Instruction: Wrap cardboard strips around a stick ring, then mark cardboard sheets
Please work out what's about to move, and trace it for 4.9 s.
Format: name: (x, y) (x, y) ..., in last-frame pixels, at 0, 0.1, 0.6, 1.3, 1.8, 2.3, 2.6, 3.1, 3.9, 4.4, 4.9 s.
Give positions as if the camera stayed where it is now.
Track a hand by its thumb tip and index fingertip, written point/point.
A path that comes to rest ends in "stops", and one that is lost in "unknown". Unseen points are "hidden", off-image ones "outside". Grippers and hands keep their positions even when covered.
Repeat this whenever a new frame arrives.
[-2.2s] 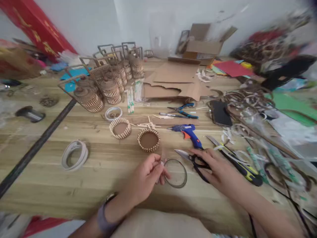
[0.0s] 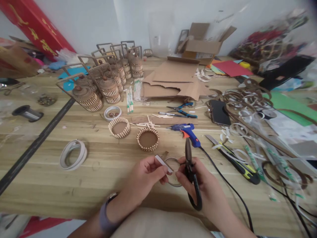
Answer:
black scissors: (192, 175) (187, 181) (187, 192) (187, 189) (187, 191) (188, 191) (189, 191) (188, 192) (189, 193) (186, 191) (177, 184)
piece of double-sided tape: (164, 165) (162, 162) (162, 164) (161, 163) (160, 163) (162, 165) (161, 165) (164, 169) (168, 174) (165, 176) (155, 173)
left hand: (173, 168)/(168, 174) (170, 165)/(166, 170) (171, 165)/(166, 170) (171, 167)/(167, 171) (170, 169)/(168, 173) (169, 168)/(166, 173) (166, 164)/(161, 171) (169, 168)/(163, 173) (168, 167)/(163, 171) (164, 166)/(159, 174) (153, 163)/(151, 172)
right hand: (176, 171)/(177, 164) (177, 179)/(176, 168) (169, 199)/(171, 181) (169, 199)/(171, 185) (170, 201)/(171, 188) (173, 200)/(173, 188) (174, 202)/(175, 189) (172, 205)/(175, 191) (173, 204)/(175, 191) (169, 202)/(172, 187) (170, 194)/(168, 187)

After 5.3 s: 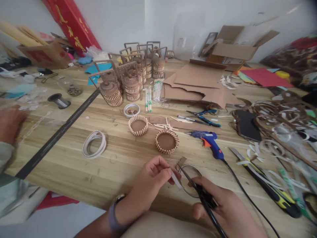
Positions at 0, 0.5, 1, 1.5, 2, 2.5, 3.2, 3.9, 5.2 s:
black scissors: (203, 195) (202, 196) (203, 200) (204, 201) (220, 184) (244, 196) stops
piece of double-sided tape: (176, 179) (172, 179) (174, 178) (174, 178) (173, 190) (185, 188) (182, 188) (176, 176) (180, 184)
left hand: (174, 169)/(170, 174) (175, 175)/(169, 176) (175, 180)/(172, 179) (176, 181)/(173, 181) (176, 179)/(172, 180) (182, 180)/(176, 182) (180, 186)/(174, 190) (174, 174)/(173, 183) (176, 184)/(177, 188)
right hand: (194, 200)/(187, 190) (190, 205)/(188, 196) (193, 209)/(191, 204) (198, 209)/(194, 207) (218, 187)/(209, 173) (199, 183)/(193, 179) (184, 187)/(190, 203) (180, 173)/(179, 181) (182, 181)/(184, 191)

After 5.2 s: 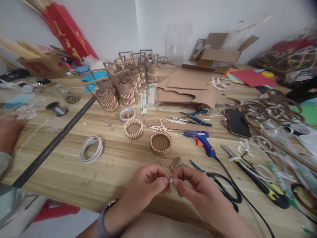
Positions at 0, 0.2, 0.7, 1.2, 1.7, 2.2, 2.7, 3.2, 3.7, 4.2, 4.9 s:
stick ring with cardboard band: (161, 143) (161, 143) (161, 143) (161, 143) (161, 143) (161, 143) (161, 143) (161, 143) (161, 143) (161, 143) (164, 151)
piece of double-sided tape: (171, 181) (171, 186) (176, 179) (169, 173) (168, 174) (170, 176) (170, 173) (170, 176) (170, 176) (166, 175) hidden
white tape backing paper: hidden hidden hidden hidden hidden hidden (204, 160) (226, 163) hidden hidden hidden
left hand: (167, 181)/(168, 185) (170, 186)/(168, 188) (166, 181)/(164, 185) (163, 176)/(166, 182) (163, 176)/(166, 186) (164, 180)/(167, 188) (162, 177)/(158, 184) (162, 179)/(160, 183) (163, 180)/(161, 185) (165, 177)/(159, 184) (152, 158)/(141, 148)
right hand: (173, 178)/(176, 188) (173, 185)/(177, 193) (178, 177)/(177, 176) (175, 175)/(170, 177) (173, 177)/(170, 179) (174, 178)/(171, 184) (213, 163)/(211, 169) (231, 162)/(228, 161) (237, 161)/(227, 160) (176, 177)/(168, 174) (166, 145)/(167, 148)

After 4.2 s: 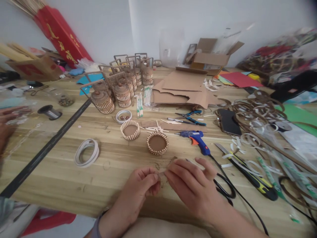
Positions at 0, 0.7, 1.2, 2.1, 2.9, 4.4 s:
stick ring with cardboard band: (158, 143) (160, 151) (156, 153) (153, 153) (150, 154) (154, 154)
left hand: (162, 177)/(156, 184) (149, 159)/(138, 150) (154, 154)/(144, 142) (156, 167)/(139, 141) (157, 168)/(130, 143) (153, 163)/(141, 140)
right hand: (173, 175)/(164, 174) (162, 145)/(163, 148) (171, 149)/(171, 152) (163, 169)/(164, 179) (168, 178)/(161, 174) (172, 166)/(175, 172)

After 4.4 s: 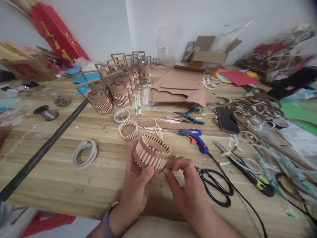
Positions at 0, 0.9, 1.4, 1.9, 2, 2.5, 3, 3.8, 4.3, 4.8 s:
stick ring with cardboard band: (153, 153) (151, 157) (152, 158) (156, 167) (156, 172) (142, 156) (137, 145) stops
coiled cardboard strip: (178, 177) (178, 177) (178, 177) (178, 177) (178, 177) (181, 176) (188, 163) (194, 156) (189, 158) (185, 156)
small cardboard scrap: (170, 160) (170, 160) (170, 160) (170, 160) (170, 160) (170, 160) (170, 160) (169, 165) (168, 167) hidden
left hand: (151, 163)/(139, 140) (153, 172)/(146, 146) (163, 181)/(150, 147) (161, 191)/(150, 155) (159, 193)/(146, 151) (145, 167)/(135, 169) (136, 153)/(133, 148) (185, 203)/(182, 166) (162, 176)/(163, 176) (108, 169)/(115, 160)
right hand: (170, 165)/(173, 172) (170, 165)/(168, 162) (166, 169)/(167, 160) (166, 183)/(167, 159) (166, 185)/(166, 162) (177, 191)/(177, 189) (187, 172)/(187, 176) (194, 164)/(194, 166) (187, 166)/(188, 170) (183, 164)/(183, 168)

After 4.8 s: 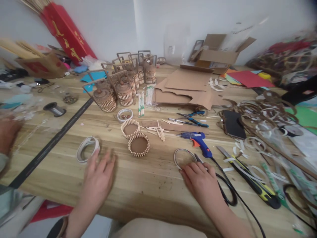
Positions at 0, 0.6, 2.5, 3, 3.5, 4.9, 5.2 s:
stick ring with cardboard band: (139, 144) (133, 146) (116, 144) stops
pale stick ring: (130, 128) (130, 128) (130, 128) (130, 128) (134, 126) (152, 143) (152, 143)
long cardboard strip: hidden hidden hidden hidden hidden (255, 121) (181, 142)
left hand: (109, 166)/(116, 158) (128, 156)/(133, 157) unknown

